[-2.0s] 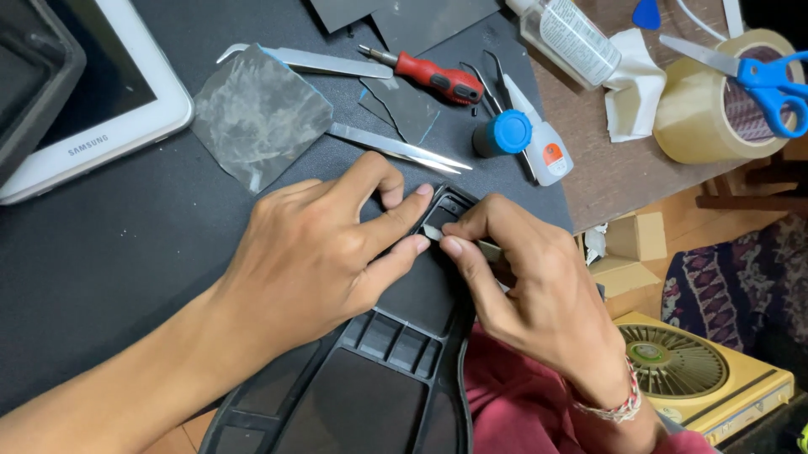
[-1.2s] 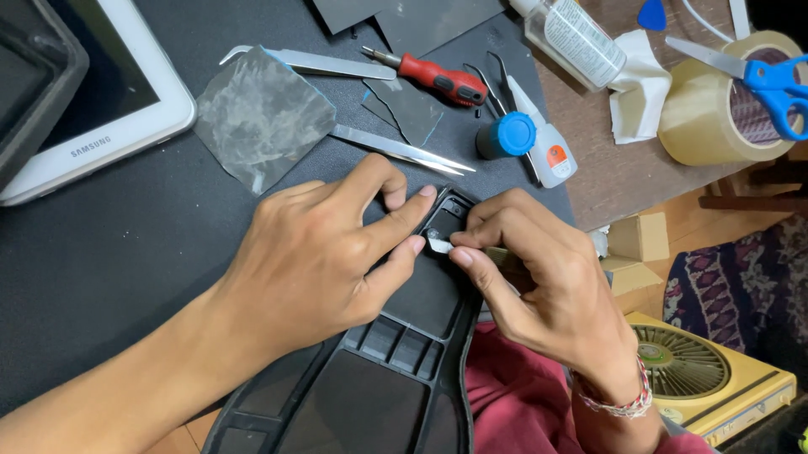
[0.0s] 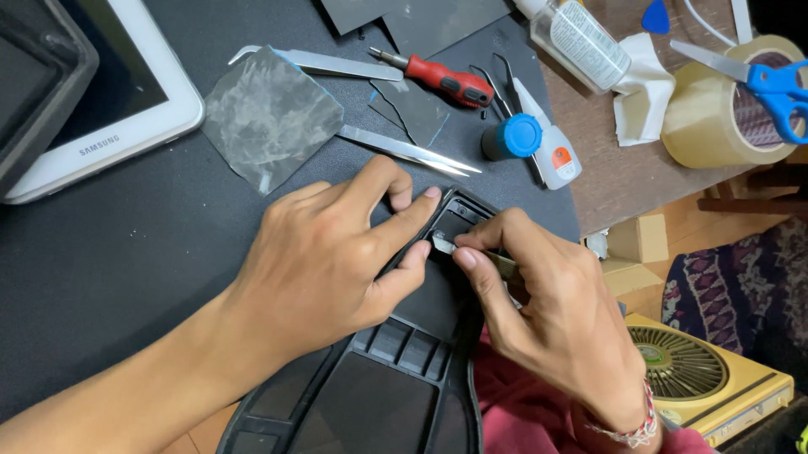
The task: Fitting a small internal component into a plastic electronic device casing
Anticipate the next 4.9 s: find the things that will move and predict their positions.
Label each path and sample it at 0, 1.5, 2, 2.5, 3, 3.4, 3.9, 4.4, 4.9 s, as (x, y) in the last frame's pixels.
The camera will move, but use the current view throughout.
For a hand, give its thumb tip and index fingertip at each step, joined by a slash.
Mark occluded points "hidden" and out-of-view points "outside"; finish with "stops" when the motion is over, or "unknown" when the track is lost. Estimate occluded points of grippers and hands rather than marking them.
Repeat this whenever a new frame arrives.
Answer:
yellow and black utility knife: (500, 264) (496, 255) (499, 254) (502, 253) (504, 254) (503, 255) (503, 255) (492, 258) (522, 263)
right hand: (465, 254)/(469, 254) (457, 254)/(471, 256) (457, 252)/(470, 254) (461, 250)/(470, 252) (462, 251)/(473, 257) (459, 250)/(471, 256) (460, 252)/(473, 255) (452, 254)/(473, 255) (486, 256)/(499, 267)

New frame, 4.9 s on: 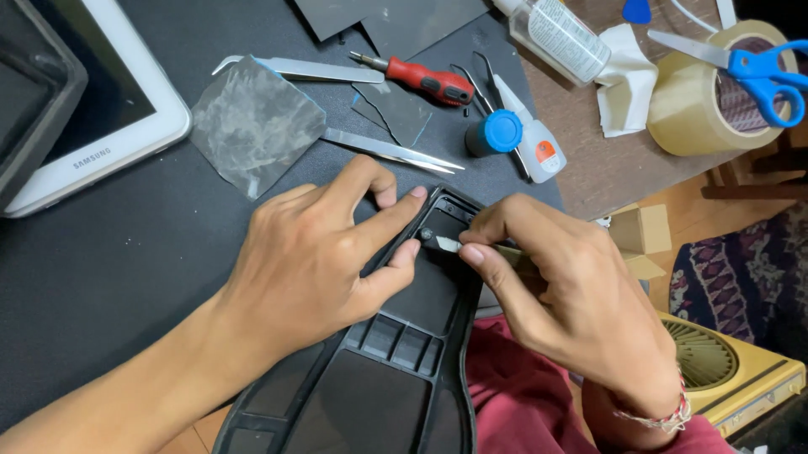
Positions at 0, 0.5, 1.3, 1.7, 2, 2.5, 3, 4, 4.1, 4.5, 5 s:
yellow and black utility knife: (505, 255) (514, 255) (511, 247) (499, 250) (500, 253) (507, 234) (509, 220) (515, 222) stops
left hand: (411, 237)/(418, 199) (417, 231)/(442, 219) (421, 200)/(404, 220) (418, 229)/(420, 221) (417, 225)/(421, 221) (413, 222)/(417, 218) (415, 222)/(414, 222) (426, 215)/(414, 230) stops
right hand: (469, 249)/(484, 260) (479, 246)/(481, 246) (477, 237)/(482, 242) (463, 247)/(468, 243) (456, 245)/(470, 243) (455, 238)/(471, 242) (455, 232)/(466, 230) stops

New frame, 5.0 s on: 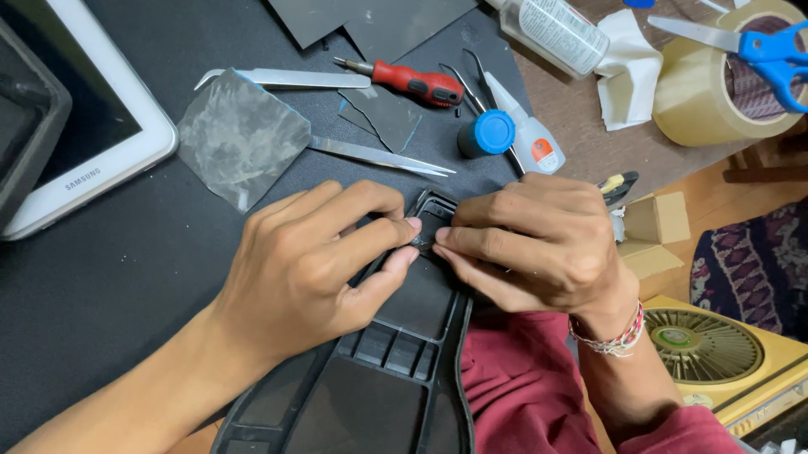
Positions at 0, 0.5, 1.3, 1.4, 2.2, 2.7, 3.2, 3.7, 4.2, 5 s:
yellow and black utility knife: (505, 227) (507, 233) (509, 237) (511, 233) (508, 233) (503, 228) (500, 229) (503, 232) (489, 260) (467, 259)
left hand: (410, 231)/(402, 239) (426, 239)/(401, 240) (423, 236)/(401, 238) (420, 240)/(403, 238) (421, 238)/(408, 237) (420, 240)/(408, 239) (422, 236)/(407, 239) (419, 239)/(406, 239) (410, 244)/(397, 222) (405, 239)/(390, 221)
right hand: (434, 244)/(446, 242) (437, 243)/(444, 235) (442, 235)/(448, 235) (441, 241)/(448, 237) (435, 240)/(448, 237) (439, 241)/(448, 237) (434, 238)/(447, 234) (446, 226)/(454, 232) (455, 266)/(460, 252) (432, 262)/(447, 255)

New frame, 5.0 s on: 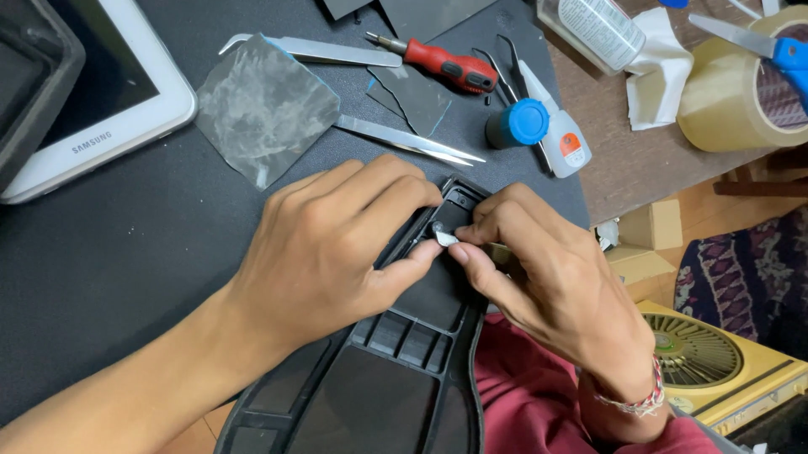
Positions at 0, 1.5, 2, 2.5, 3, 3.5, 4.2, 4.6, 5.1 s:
left hand: (432, 230)/(422, 210) (439, 225)/(420, 230) (431, 240)/(417, 225) (443, 230)/(423, 222) (434, 215)/(420, 241) (429, 211)/(421, 239) (420, 212)/(417, 245) (418, 209)/(418, 238) (423, 205)/(411, 242)
right hand: (461, 255)/(475, 248) (473, 251)/(486, 249) (465, 252)/(472, 243) (454, 257)/(460, 234) (464, 253)/(457, 220) (466, 249)/(450, 214) (463, 246)/(448, 212) (461, 245)/(449, 216) (460, 237)/(447, 211)

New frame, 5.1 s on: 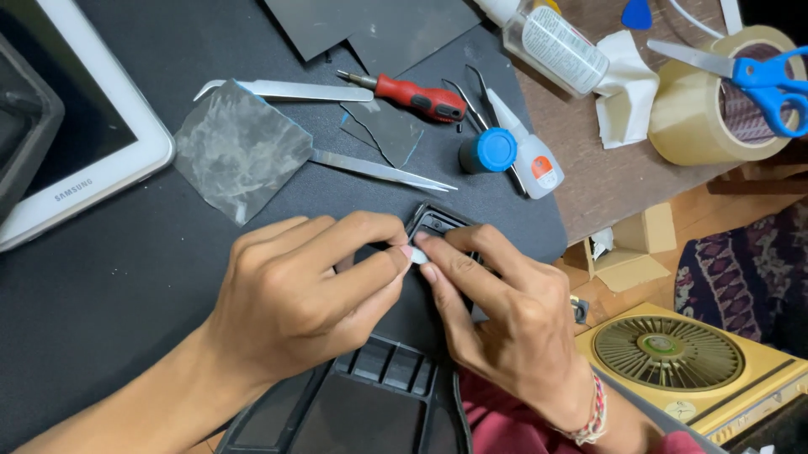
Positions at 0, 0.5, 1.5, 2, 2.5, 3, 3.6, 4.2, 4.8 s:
left hand: (390, 235)/(379, 271) (388, 242)/(389, 271) (396, 234)/(394, 257) (395, 239)/(396, 263) (395, 236)/(386, 264) (387, 239)/(388, 269) (401, 244)/(393, 271) (391, 250)/(382, 283) (380, 244)/(369, 287)

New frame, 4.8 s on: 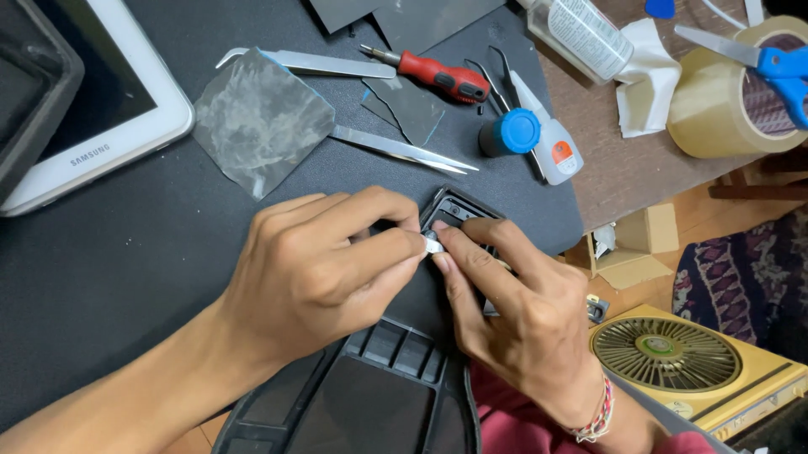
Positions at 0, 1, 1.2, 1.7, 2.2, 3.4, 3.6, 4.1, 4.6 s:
yellow and black utility knife: (497, 262) (484, 262) (490, 261) (493, 262) (495, 262) (499, 269) (497, 266) (515, 256) (508, 259)
left hand: (404, 218)/(393, 260) (408, 221)/(394, 247) (412, 222)/(394, 247) (416, 223)/(395, 243) (421, 233)/(408, 231) (431, 236)/(436, 261) (425, 227)/(424, 247) (444, 235)/(421, 231) (433, 233)/(416, 234)
right hand: (445, 252)/(436, 225) (436, 254)/(431, 230) (445, 256)/(432, 230) (444, 254)/(435, 229) (444, 252)/(439, 232) (461, 264)/(457, 240) (464, 268)/(452, 237) (475, 257)/(478, 243) (464, 257)/(471, 254)

